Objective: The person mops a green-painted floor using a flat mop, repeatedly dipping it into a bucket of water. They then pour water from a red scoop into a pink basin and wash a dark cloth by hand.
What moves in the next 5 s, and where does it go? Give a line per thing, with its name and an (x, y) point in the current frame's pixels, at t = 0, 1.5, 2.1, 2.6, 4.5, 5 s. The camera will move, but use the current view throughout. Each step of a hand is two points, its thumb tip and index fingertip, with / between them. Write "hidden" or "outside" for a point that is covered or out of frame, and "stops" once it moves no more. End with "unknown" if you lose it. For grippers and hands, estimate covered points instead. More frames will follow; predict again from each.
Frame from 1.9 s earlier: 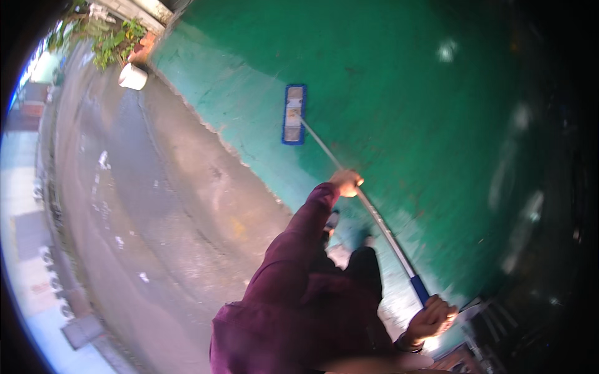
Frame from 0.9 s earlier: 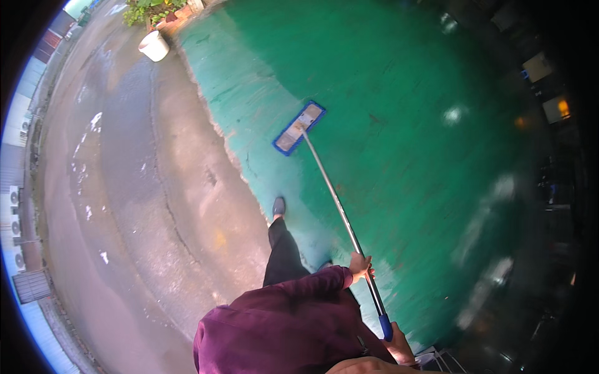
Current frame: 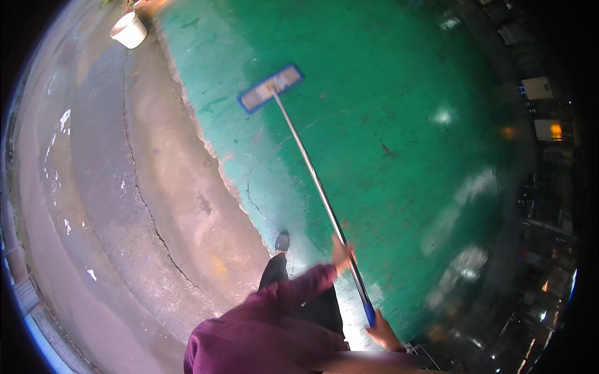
blue flat mop with metal handle: (311, 168) (205, 8) outside outside (163, 54) outside
left hand: (347, 237)/(350, 249) (119, 165)/(124, 166) (177, 11)/(182, 8) outside (121, 84)/(123, 84) (139, 13)/(142, 11)
right hand: (367, 330)/(374, 314) (237, 73)/(244, 52) outside outside unknown

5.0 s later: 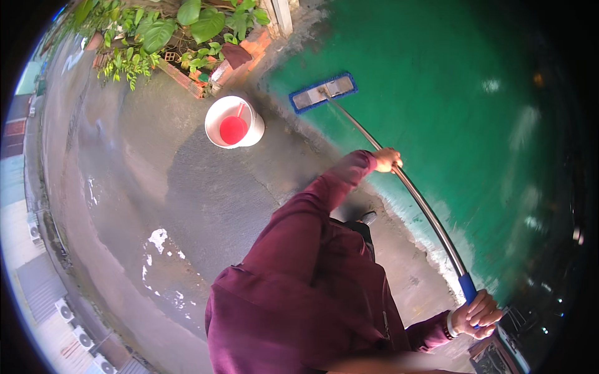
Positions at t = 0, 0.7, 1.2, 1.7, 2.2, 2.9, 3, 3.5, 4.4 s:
blue flat mop with metal handle: (374, 142) (356, 102) (330, 43) (295, 71) (163, 94) (220, 231) (235, 247) (252, 274) (211, 256)
left hand: (393, 170)/(396, 167) (264, 244)/(265, 236) (282, 241)/(281, 234) (242, 210)/(245, 204) (286, 174)/(287, 164) (249, 279)/(252, 281) (255, 289)/(258, 290) (282, 284)/(284, 279) (226, 252)/(218, 260)
right hand: (493, 324)/(481, 324) (338, 58)/(346, 70) outside/(330, 3) (282, 68)/(293, 71) (84, 45)/(116, 19) outside (150, 363)/(139, 359) (243, 183)/(243, 167) (193, 250)/(190, 246)

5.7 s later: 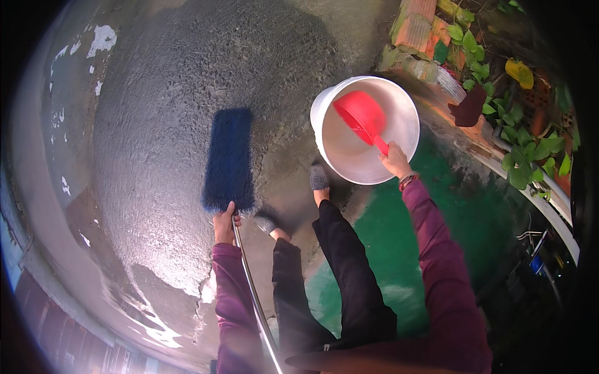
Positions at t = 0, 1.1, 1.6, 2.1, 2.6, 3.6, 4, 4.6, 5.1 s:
blue flat mop with metal handle: (235, 227) (236, 227) (219, 215) (220, 218) (219, 218) (218, 201) (215, 202) (220, 191) (220, 191)
red plastic scoop: (361, 116) (292, 163) (245, 168) (376, 118) (364, 124) (380, 132) (359, 117) (348, 149) (358, 131)
left hand: (232, 202)/(233, 209) (230, 202)/(230, 207) (218, 197)/(220, 201) (220, 198)/(221, 206) (219, 198)/(220, 206) (218, 195)/(221, 202) (215, 194)/(217, 204) (218, 195)/(223, 199) (219, 195)/(223, 200)
right hand: (381, 155)/(386, 148) (334, 223)/(328, 193) (286, 239)/(281, 209) (374, 148)/(382, 135) (387, 168)/(384, 155) (384, 181)/(395, 168) (361, 140)/(366, 135) (383, 218)/(380, 191) (352, 222)/(369, 195)

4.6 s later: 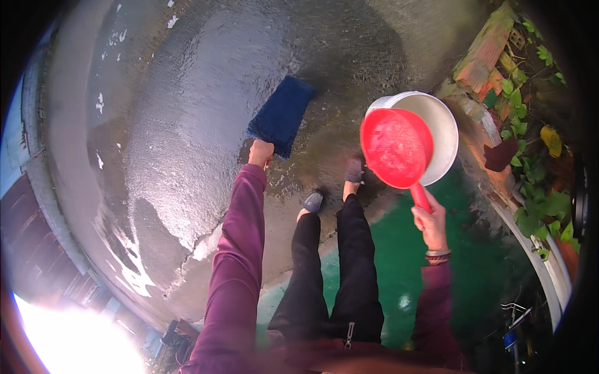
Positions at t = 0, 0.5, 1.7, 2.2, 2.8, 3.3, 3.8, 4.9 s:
blue flat mop with metal handle: (271, 146) (266, 147) (299, 118) (282, 151) (306, 368) outside hidden (544, 293)
red plastic scoop: (397, 149) (410, 136) (373, 138) (403, 130) (407, 132) stops
left hand: (267, 149)/(270, 155) (267, 150)/(268, 156) (273, 135)/(270, 135) (268, 139)/(269, 144) (247, 172)/(245, 165) (303, 204)/(306, 190) (463, 273)/(466, 265) (477, 220)/(476, 217)
right hand: (416, 208)/(418, 186) (390, 202)/(410, 185) (402, 200)/(405, 177) (386, 196)/(406, 181) (408, 287)/(405, 277) (324, 334)/(323, 329) (317, 328)/(316, 321) (281, 313)/(277, 308)

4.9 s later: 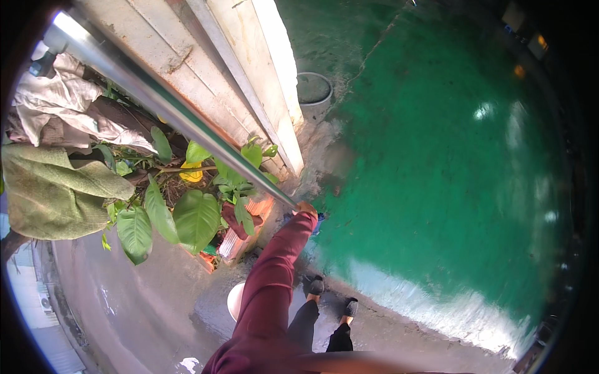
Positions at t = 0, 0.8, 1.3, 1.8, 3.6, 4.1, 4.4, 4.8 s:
blue flat mop with metal handle: (253, 175) (263, 163) (515, 359) (515, 359) hidden hidden hidden hidden
left hand: (307, 217)/(307, 215) (275, 190)/(275, 184) (332, 281)/(329, 279) (286, 316)/(297, 306) (324, 31)/(320, 35) outside outside outside
right hand: outside outside outside (434, 351)/(429, 353) (438, 45)/(438, 45) (420, 6)/(424, 9) outside outside

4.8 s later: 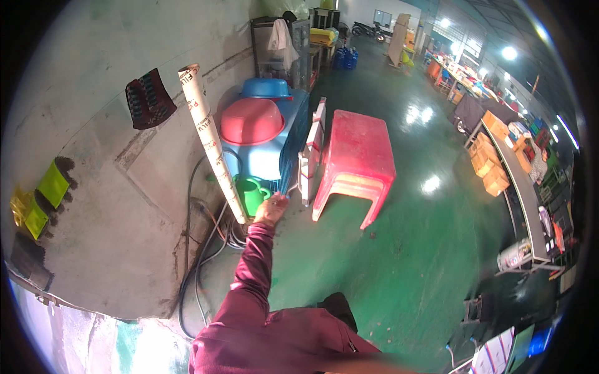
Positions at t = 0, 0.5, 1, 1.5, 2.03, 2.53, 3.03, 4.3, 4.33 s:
pink plastic basin: (252, 121) (252, 121) (252, 123) (252, 123) (250, 119) (276, 124) (275, 154) outside outside
left hand: (276, 195)/(278, 193) (279, 150)/(280, 150) (246, 151)/(247, 153) (240, 154)/(245, 155) (234, 146)/(239, 147) (261, 162)/(265, 158) (296, 204)/(292, 194) outside outside
right hand: (377, 329)/(374, 333) (406, 238)/(407, 241) (310, 98)/(307, 92) (282, 99)/(281, 103) (280, 100)/(280, 100) (300, 83)/(296, 86) (333, 77)/(328, 79) (213, 223)/(215, 224) (195, 232)/(197, 232)

